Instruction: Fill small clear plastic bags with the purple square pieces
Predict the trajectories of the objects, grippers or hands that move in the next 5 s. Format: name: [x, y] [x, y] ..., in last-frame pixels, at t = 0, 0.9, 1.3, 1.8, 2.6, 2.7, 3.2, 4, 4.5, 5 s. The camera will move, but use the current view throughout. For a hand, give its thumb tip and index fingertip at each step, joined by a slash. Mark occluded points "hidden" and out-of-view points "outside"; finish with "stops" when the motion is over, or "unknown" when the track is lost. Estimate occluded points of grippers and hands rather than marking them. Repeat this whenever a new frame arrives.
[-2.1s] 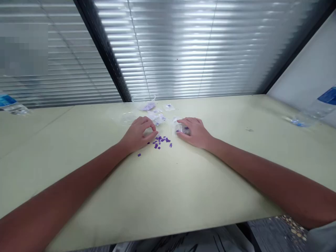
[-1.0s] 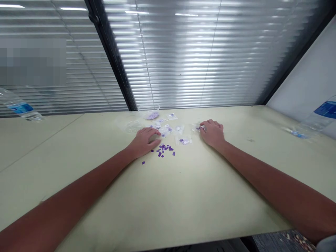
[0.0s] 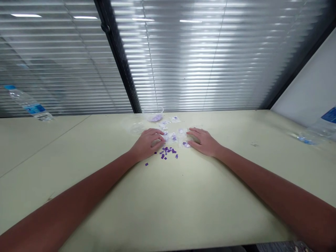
left hand: [164, 142]/[163, 144] [162, 142]/[161, 144] [164, 142]/[164, 135] [163, 141]/[163, 141] [166, 146]/[164, 150] [167, 148]/[166, 150] [167, 146]/[169, 138] stops
right hand: [189, 142]/[187, 135] [189, 142]/[186, 136] [189, 142]/[186, 136] [189, 142]/[186, 137] [189, 142]/[186, 136] [189, 142]/[186, 136] [188, 142]/[185, 135] [194, 136]/[193, 131] [188, 145]/[186, 140] [188, 145]/[187, 142]

